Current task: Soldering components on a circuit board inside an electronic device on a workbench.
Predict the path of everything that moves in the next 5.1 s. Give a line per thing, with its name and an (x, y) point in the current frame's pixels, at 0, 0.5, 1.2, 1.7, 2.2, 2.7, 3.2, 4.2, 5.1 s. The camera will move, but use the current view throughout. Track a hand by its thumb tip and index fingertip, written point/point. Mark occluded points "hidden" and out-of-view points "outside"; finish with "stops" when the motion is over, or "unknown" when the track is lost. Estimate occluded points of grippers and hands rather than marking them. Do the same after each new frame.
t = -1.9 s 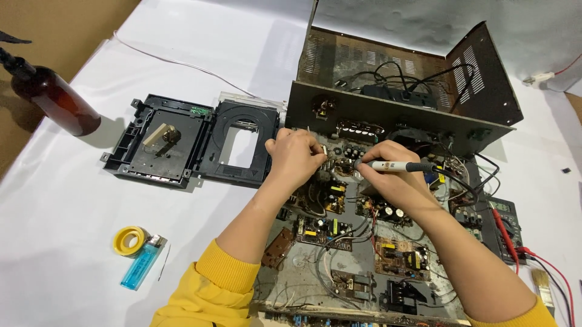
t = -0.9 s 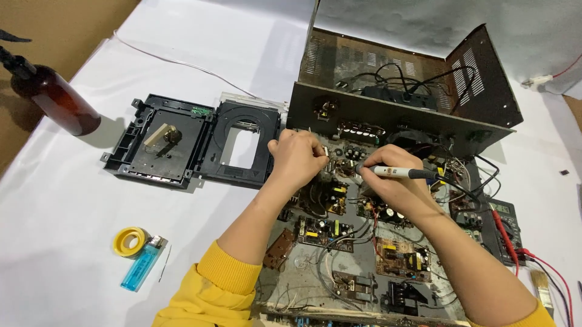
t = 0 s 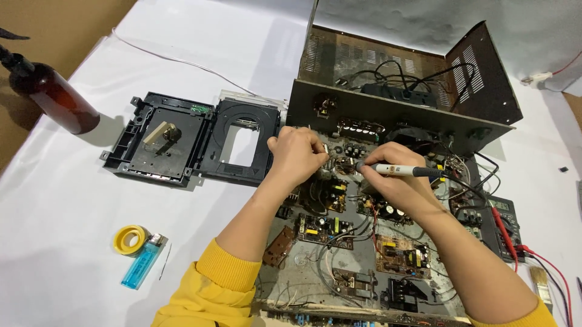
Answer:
white and grey soldering iron: (393, 170) (391, 170) (393, 170) (392, 171) (392, 171) (391, 171) (400, 169) (401, 161) (400, 159)
thin solder wire: (326, 150) (328, 152) (327, 151) (327, 151) (327, 151) (326, 152) (327, 152) (333, 155) (356, 162)
left hand: (322, 156)/(321, 157) (323, 157)/(323, 159) (324, 157)/(323, 159) (323, 157)/(322, 158) (324, 157)/(323, 159) (324, 157)/(324, 159) (324, 158)/(325, 160) (331, 158)/(329, 158) (347, 163)/(349, 163)
right hand: (364, 164)/(364, 163) (363, 165)/(363, 164) (367, 166)/(364, 165) (365, 165)/(363, 165) (366, 165)/(364, 165) (365, 166)/(364, 168) (373, 164)/(372, 165) (381, 159)/(379, 161) (381, 157)/(380, 160)

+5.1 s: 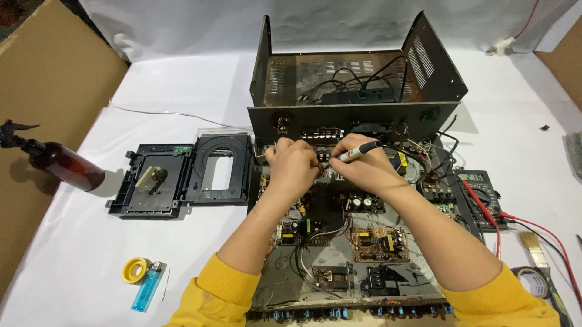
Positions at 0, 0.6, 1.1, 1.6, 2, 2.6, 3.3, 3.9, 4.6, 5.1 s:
white and grey soldering iron: (349, 155) (348, 156) (346, 157) (347, 157) (350, 157) (342, 165) (342, 165) (342, 165) (342, 164) (338, 167)
thin solder wire: (320, 165) (320, 166) (319, 166) (318, 166) (312, 166) (307, 170) (307, 171) (307, 169) (298, 163) (298, 165)
left hand: (312, 168)/(314, 168) (311, 169)/(312, 170) (312, 169)/(312, 171) (310, 170)/(311, 170) (304, 167)/(305, 168) (298, 174)/(299, 175) (300, 177)/(300, 177) (301, 176)/(302, 175) (293, 162)/(292, 164) (293, 167)/(292, 167)
right hand: (331, 157)/(333, 160) (332, 158)/(331, 161) (331, 159)/(330, 161) (332, 160)/(331, 160) (331, 160)/(331, 161) (324, 168)/(325, 171) (323, 168)/(326, 170) (324, 169)/(325, 171) (321, 168)/(320, 164) (320, 171)/(317, 166)

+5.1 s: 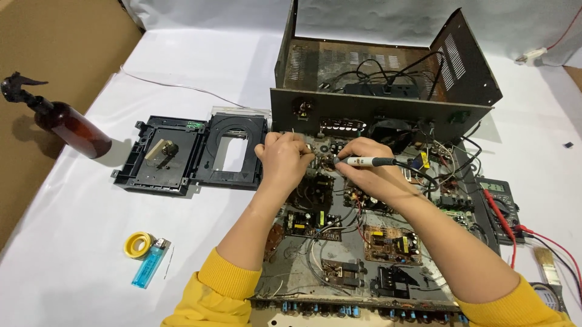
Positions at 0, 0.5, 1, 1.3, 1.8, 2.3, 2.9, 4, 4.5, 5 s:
white and grey soldering iron: (359, 161) (367, 158) (361, 166) (360, 167) (357, 168) (355, 163) (346, 170) stops
thin solder wire: (315, 154) (297, 146) (299, 152) (299, 151) (299, 150) (289, 142) stops
left hand: (309, 156)/(308, 156) (292, 149)/(291, 150) (295, 148)/(292, 152) (295, 149)/(292, 153) (295, 150)/(293, 152) (283, 147)/(281, 146) (283, 147)/(282, 147) (282, 146)/(282, 146) (277, 146)/(276, 146) (280, 148)/(281, 148)
right hand: (340, 163)/(337, 157) (344, 159)/(339, 154) (340, 164)/(334, 157) (338, 166)/(334, 157) (337, 167)/(333, 158) (338, 165)/(332, 152) (330, 168)/(323, 156) stops

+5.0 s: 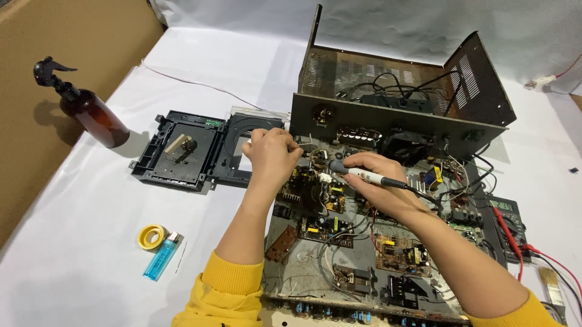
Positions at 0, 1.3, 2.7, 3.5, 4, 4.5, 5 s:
white and grey soldering iron: (364, 175) (368, 175) (390, 155) (378, 155) stops
thin solder wire: (304, 148) (304, 151) (307, 116) (312, 119) (313, 118) (313, 119) (305, 118)
left hand: (296, 151)/(296, 151) (297, 152)/(297, 153) (300, 116)/(300, 118) (308, 119)/(305, 119) (308, 118)/(306, 119) (309, 118)/(307, 120) (301, 120)/(298, 121)
right hand: (349, 173)/(344, 163) (353, 175)/(347, 164) (375, 149)/(374, 135) (363, 150)/(361, 134) stops

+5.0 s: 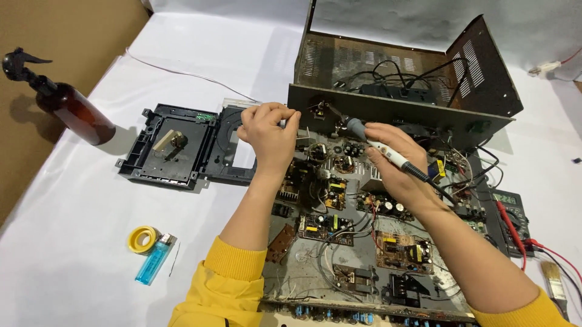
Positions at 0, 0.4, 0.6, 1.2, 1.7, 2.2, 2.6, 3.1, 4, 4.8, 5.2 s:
white and grey soldering iron: (386, 152) (380, 154) (379, 154) (375, 155) (374, 156) (432, 134) (414, 150) (393, 161) (382, 166) (380, 170) (386, 169)
thin solder wire: (302, 112) (303, 116) (305, 118) (306, 115) (305, 116) (304, 155) (310, 168) (319, 174) (331, 178) stops
left hand: (298, 114)/(295, 115) (299, 117)/(297, 119) (301, 119)/(298, 119) (302, 118)/(299, 119) (301, 119)/(297, 120) (299, 156)/(293, 161) (306, 169)/(304, 170) (312, 170)/(311, 178) (328, 163)/(323, 180) (328, 163)/(320, 185) (328, 168)/(318, 186)
right hand: (367, 147)/(365, 131) (362, 149)/(359, 134) (361, 148)/(359, 134) (360, 149)/(355, 134) (359, 149)/(353, 136) (417, 129)/(415, 133) (380, 165)/(396, 150) (368, 167)/(373, 161) (361, 171)/(365, 165) (356, 174)/(360, 166) (362, 172)/(363, 165)

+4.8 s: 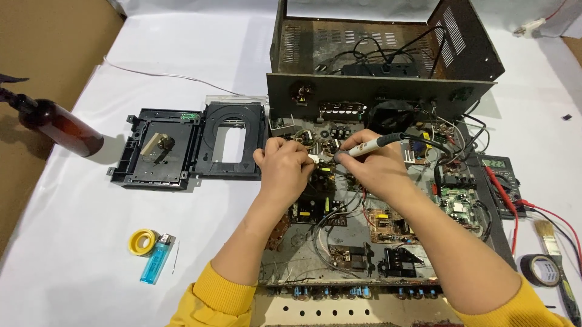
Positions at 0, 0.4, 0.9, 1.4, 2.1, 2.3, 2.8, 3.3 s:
white and grey soldering iron: (363, 148) (368, 147) (361, 150) (392, 142) (369, 150) stops
thin solder wire: (315, 163) (314, 163) (314, 163) (308, 169) (325, 176) stops
left hand: (310, 147)/(304, 170) (312, 152)/(303, 171) (311, 154)/(306, 166) (315, 164)/(314, 170) (320, 176)/(318, 179) (323, 175)/(318, 181) (325, 175)/(318, 183) (317, 175)/(314, 181)
right hand: (340, 155)/(343, 147) (345, 152)/(346, 145) (339, 158)/(341, 150) (360, 150)/(362, 144) (350, 154)/(352, 151) (348, 155)/(351, 152) (347, 155)/(349, 154) (350, 158)/(351, 163)

